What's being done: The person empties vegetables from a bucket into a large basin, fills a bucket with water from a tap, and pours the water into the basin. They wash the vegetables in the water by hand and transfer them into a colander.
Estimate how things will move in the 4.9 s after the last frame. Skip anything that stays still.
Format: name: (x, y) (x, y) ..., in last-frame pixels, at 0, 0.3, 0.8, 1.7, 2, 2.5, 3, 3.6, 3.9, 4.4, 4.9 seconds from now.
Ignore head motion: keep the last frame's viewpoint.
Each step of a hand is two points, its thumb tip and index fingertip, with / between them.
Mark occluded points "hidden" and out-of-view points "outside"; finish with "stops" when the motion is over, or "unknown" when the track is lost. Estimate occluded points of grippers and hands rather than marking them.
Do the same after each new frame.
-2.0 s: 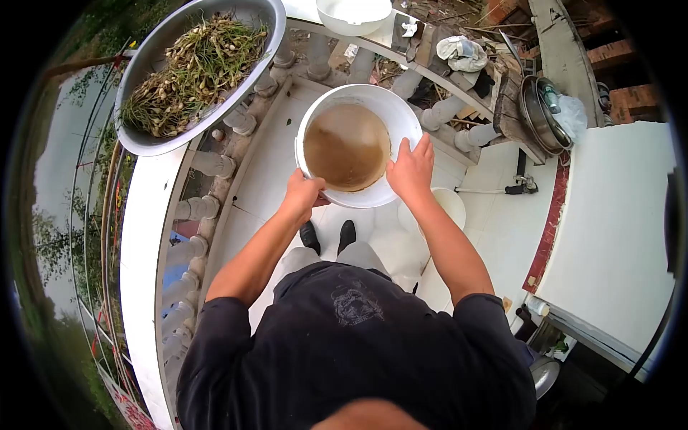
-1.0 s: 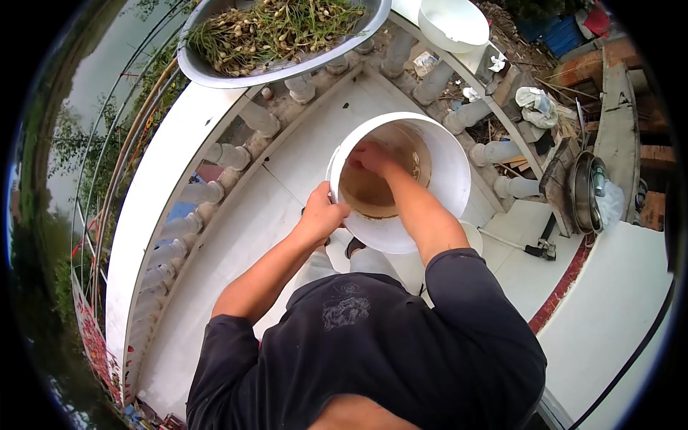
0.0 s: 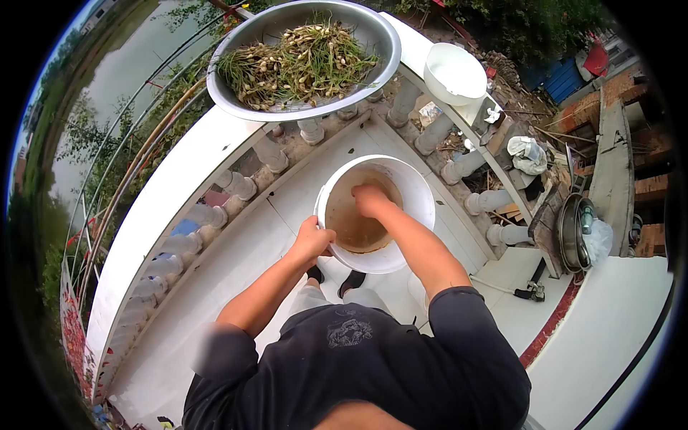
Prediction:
stained white plastic bucket: (376, 213) (334, 211) (165, 224) (103, 108) (113, 72) (121, 62) (82, 156) (126, 377) (185, 425) outside outside
left hand: (334, 235)/(330, 225) (298, 241)/(298, 233) (149, 244)/(165, 247) (121, 293)/(124, 294) (139, 292)/(145, 294) (174, 296)/(185, 303) (217, 331)/(227, 332) (261, 391)/(268, 386) (278, 378)/(282, 370) (281, 386)/(280, 379) (254, 391)/(252, 385)
right hand: (359, 206)/(356, 199) (335, 260)/(335, 245) (203, 264)/(202, 250) (121, 73)/(121, 76) (136, 48)/(134, 50) (138, 42)/(143, 41) (78, 140)/(83, 132) (119, 357)/(116, 352) (183, 412)/(177, 406) outside outside

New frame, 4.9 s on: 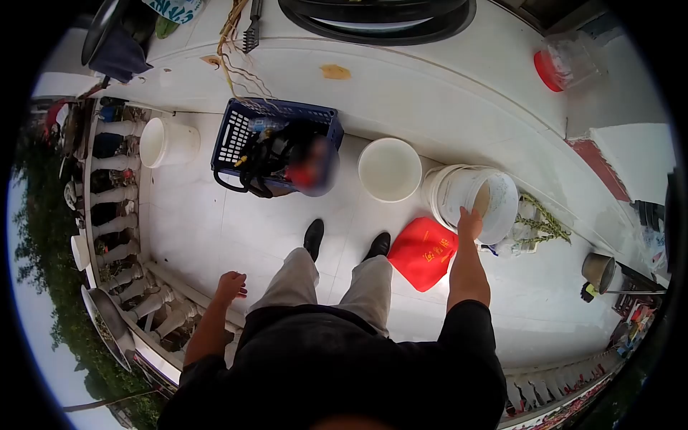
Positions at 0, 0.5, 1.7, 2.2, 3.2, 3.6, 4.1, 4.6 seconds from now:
stained white plastic bucket: (476, 202) (458, 192) stops
large metal basin of vegetables: (111, 328) (111, 328) (111, 328) (111, 328) (111, 328) (124, 318) stops
left hand: (244, 275)/(244, 279) (241, 308)/(244, 308) (187, 348)/(192, 348) (121, 362)/(124, 360) (101, 322)/(105, 331) (126, 370)/(134, 379) (127, 371)/(131, 370) (128, 372)/(135, 371)
right hand: (461, 210)/(467, 212) (408, 246)/(410, 244) (168, 220)/(171, 220) (113, 234)/(116, 232) (91, 277)/(96, 274) (87, 293)/(91, 287) stops

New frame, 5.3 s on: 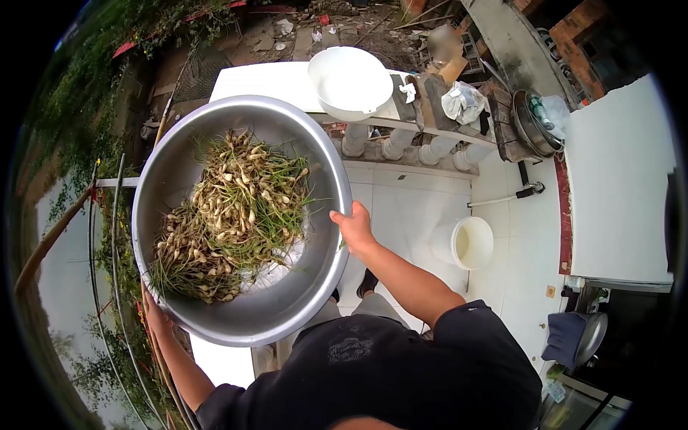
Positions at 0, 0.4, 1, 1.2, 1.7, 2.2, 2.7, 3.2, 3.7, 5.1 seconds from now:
large metal basin of vegetables: (242, 220) (239, 222) (241, 225) (243, 226) (242, 223) (238, 219) (242, 204) stops
white plastic colander bowl: (350, 83) (350, 83) (350, 83) (350, 83) (350, 83) (350, 83) (348, 95) (417, 229) (474, 336) (471, 367)
left hand: (147, 290)/(160, 296) (162, 304)/(173, 297) (157, 297)/(164, 292) (160, 297)/(169, 293) (156, 293)/(165, 287) (168, 314)/(175, 304) (252, 353)/(261, 360) (329, 300)/(323, 304) (359, 281)/(351, 285) (453, 301)/(447, 297)
right hand: (333, 212)/(344, 212) (329, 206)/(336, 205) (331, 237)/(337, 235) (332, 221)/(340, 215) (332, 219)/(340, 218) (367, 168)/(362, 177) (378, 125)/(374, 121) (439, 268)/(437, 264) (469, 357)/(465, 356) (421, 414)/(419, 415)

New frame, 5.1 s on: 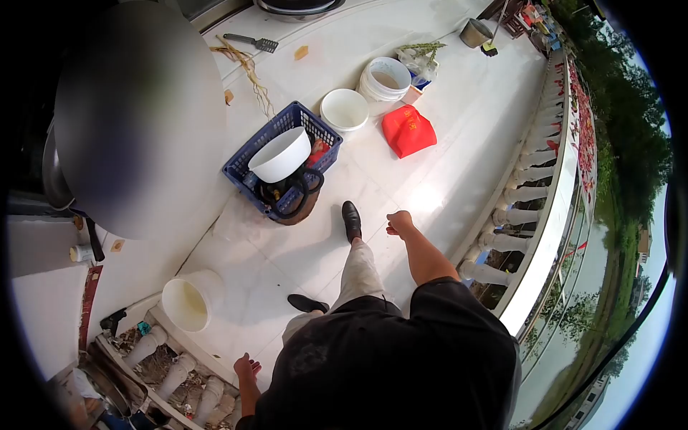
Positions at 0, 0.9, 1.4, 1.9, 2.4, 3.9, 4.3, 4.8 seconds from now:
clean white plastic bucket: (344, 112) (348, 108) (365, 98) (203, 341) (156, 368) (136, 351) (132, 354) (134, 349)
left hand: (245, 353)/(248, 356) (319, 235)/(316, 241) (315, 254)/(315, 258) (232, 375)/(236, 362) (179, 381)/(184, 377) (150, 359)/(156, 357) (146, 368)/(160, 366) (150, 364)/(152, 361)
right hand: (387, 215)/(390, 220) (361, 126)/(361, 128) (393, 124)/(389, 121) (243, 325)/(241, 317) (160, 340)/(164, 329) (143, 340)/(146, 327) (134, 340)/(136, 334) (127, 323)/(125, 317)

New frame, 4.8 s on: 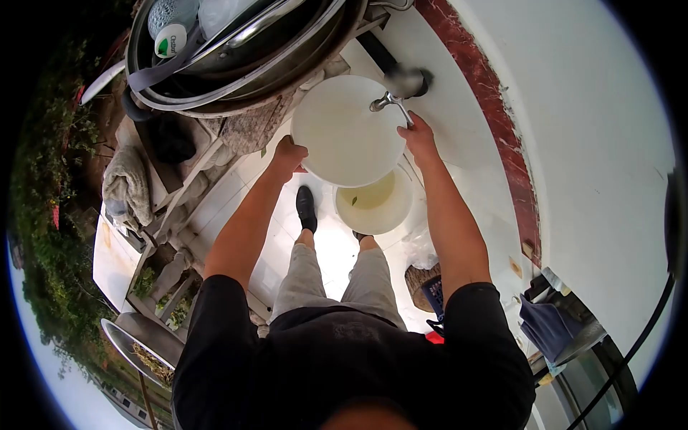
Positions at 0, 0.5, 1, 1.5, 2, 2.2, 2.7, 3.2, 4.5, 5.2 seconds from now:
clean white plastic bucket: (348, 131) (339, 108) (335, 129) (335, 172) (351, 237) (368, 246) (362, 242) (374, 247) (383, 250) (346, 256)
left hand: (307, 152)/(305, 144) (318, 143)/(310, 140) (312, 162)/(307, 158) (296, 205)/(292, 196) (306, 256)/(303, 249) (321, 264)/(319, 253) (317, 259)/(311, 251) (334, 249)/(322, 248) (367, 229)/(339, 225) (391, 203)/(377, 204)
right hand: (399, 130)/(404, 117) (393, 125)/(404, 104) (365, 108)/(365, 110) (333, 189)/(336, 181) (354, 221)/(354, 217) (324, 225)/(322, 224) (342, 250)/(340, 245) (317, 218)/(315, 215) (347, 291)/(347, 277) (385, 246)/(371, 245)

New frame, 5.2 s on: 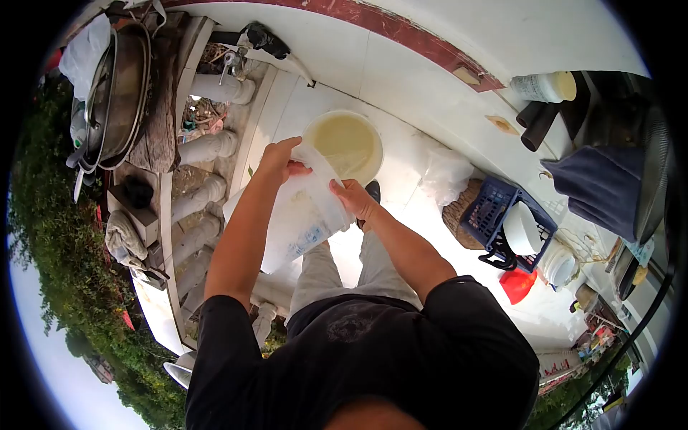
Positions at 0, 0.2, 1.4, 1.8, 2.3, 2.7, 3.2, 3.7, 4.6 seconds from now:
clean white plastic bucket: (290, 210) (288, 207) (252, 113) (258, 112) (274, 111) (288, 112) stops
white bucket with yellowish water: (344, 148) (344, 148) (344, 148) (344, 148) (344, 148) (340, 151) (381, 163) (412, 180) hidden
left hand: (300, 137)/(299, 147) (294, 132)/(295, 142) (227, 156)/(221, 149) (238, 145)/(233, 143) (266, 139)/(262, 138) (280, 135)/(273, 139) (265, 200)/(258, 200) (280, 285)/(277, 288) (339, 380)/(343, 378)
right hand: (330, 182)/(322, 191) (329, 179)/(321, 184) (234, 69)/(235, 58) (243, 64)/(232, 45) (365, 174)/(378, 179) (372, 175)/(373, 174) (413, 184)/(412, 181) (431, 221)/(431, 222) (323, 320)/(326, 310)

